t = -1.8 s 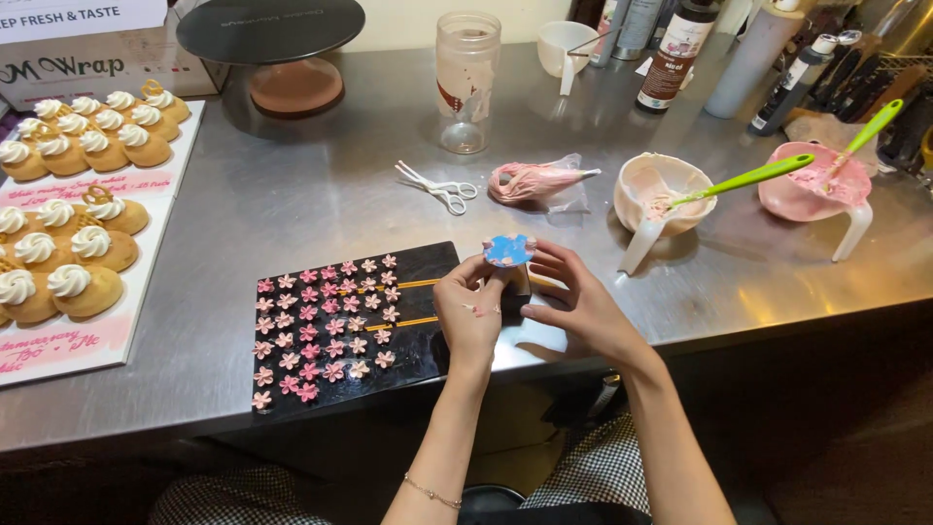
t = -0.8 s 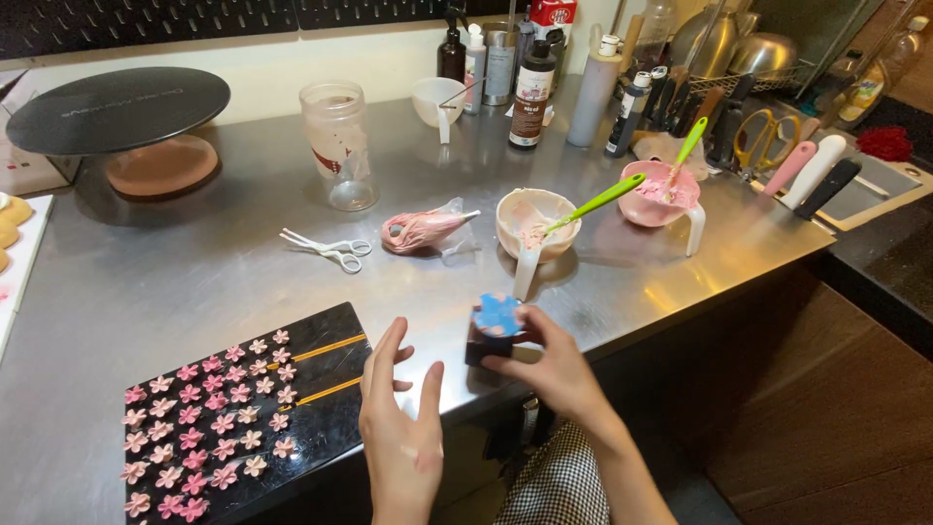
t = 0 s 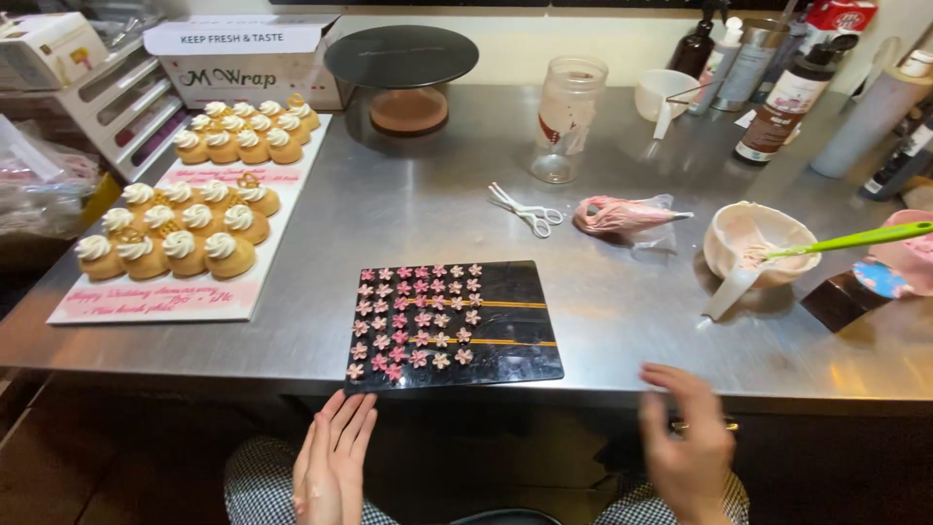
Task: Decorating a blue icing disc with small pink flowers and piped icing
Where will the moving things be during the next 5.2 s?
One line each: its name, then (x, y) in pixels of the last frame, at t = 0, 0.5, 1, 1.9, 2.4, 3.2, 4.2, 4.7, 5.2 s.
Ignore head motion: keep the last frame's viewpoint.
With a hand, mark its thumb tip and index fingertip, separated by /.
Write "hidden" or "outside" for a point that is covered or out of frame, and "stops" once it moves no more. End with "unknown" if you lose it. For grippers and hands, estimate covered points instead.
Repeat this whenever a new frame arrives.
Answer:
black tray of pink flowers: (452, 325) (454, 329) (407, 220) (388, 69) (388, 69) (388, 69) hidden hidden hidden
white plastic scissors: (526, 211) (526, 211) (526, 211) (527, 187) (586, 319) (823, 385) (792, 325) stops
white jug with green spatula: (758, 248) (758, 248) (758, 248) (758, 248) (758, 248) (758, 248) (646, 419) outside (724, 421)
dark fridge door: hidden hidden hidden hidden hidden (909, 456) (827, 480) outside outside
left hand: (313, 418)/(340, 394) (348, 406)/(367, 382) unknown
right hand: (671, 394)/(662, 372) (557, 371)/(536, 357) (508, 204)/(493, 196) (535, 213)/(537, 198) (616, 352)/(578, 353) (843, 418)/(846, 397) (697, 494)/(681, 478) outside outside

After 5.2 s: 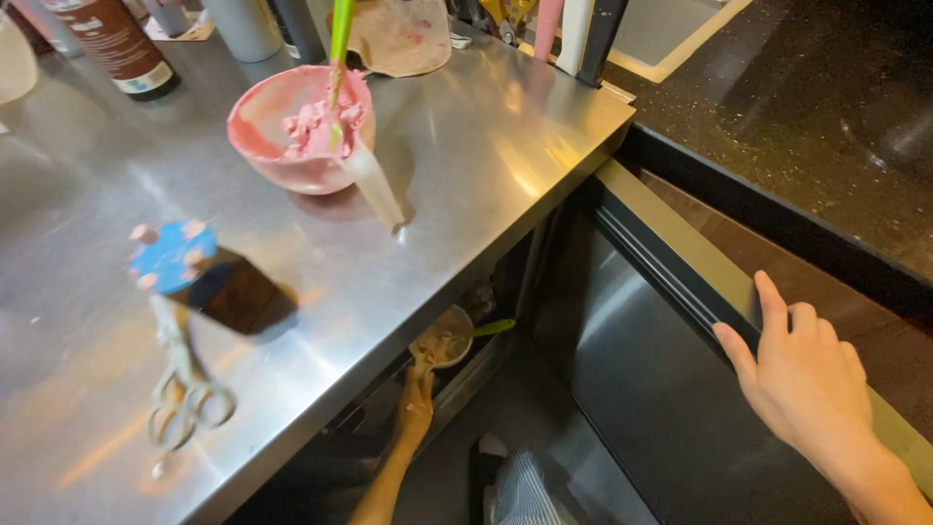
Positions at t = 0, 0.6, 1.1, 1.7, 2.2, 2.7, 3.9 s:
pink icing jug with green spatula: (303, 131) (303, 131) (303, 131) (303, 131) (318, 150) (563, 393) hidden
dark fridge door: (700, 379) (670, 319) (666, 315) (721, 400) (761, 455) (796, 466) (688, 343)
left hand: (430, 378)/(413, 365) (430, 366)/(425, 344) (431, 364)/(416, 349) (431, 255)/(367, 240) (392, 161)/(391, 201) (560, 505)/(573, 462) (419, 365)/(404, 383)
right hand: (724, 337)/(769, 282) (735, 320)/(770, 258) (747, 317)/(776, 259) (713, 323)/(762, 268) (700, 325)/(758, 275) (712, 328)/(770, 276) (719, 316)/(772, 261)

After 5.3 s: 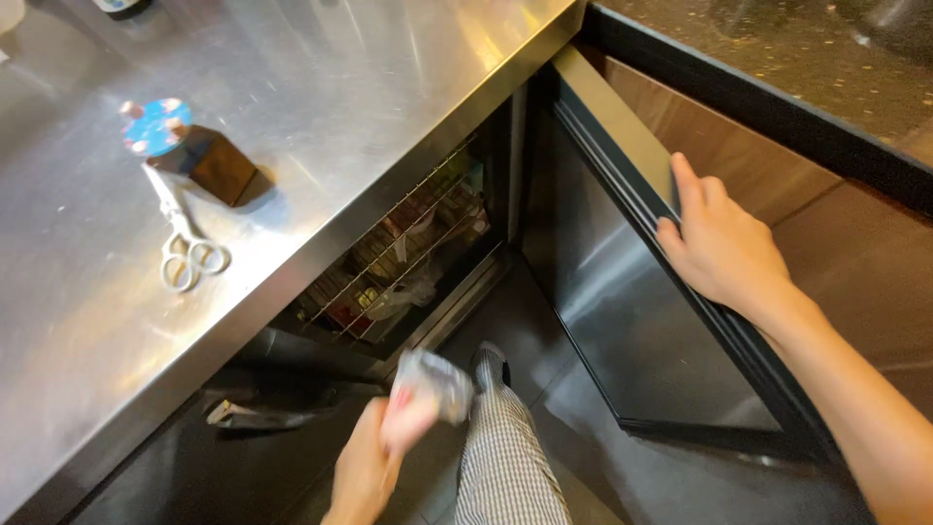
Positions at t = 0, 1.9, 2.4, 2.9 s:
right hand: (664, 217)/(680, 155) (357, 84)/(408, 55) outside outside

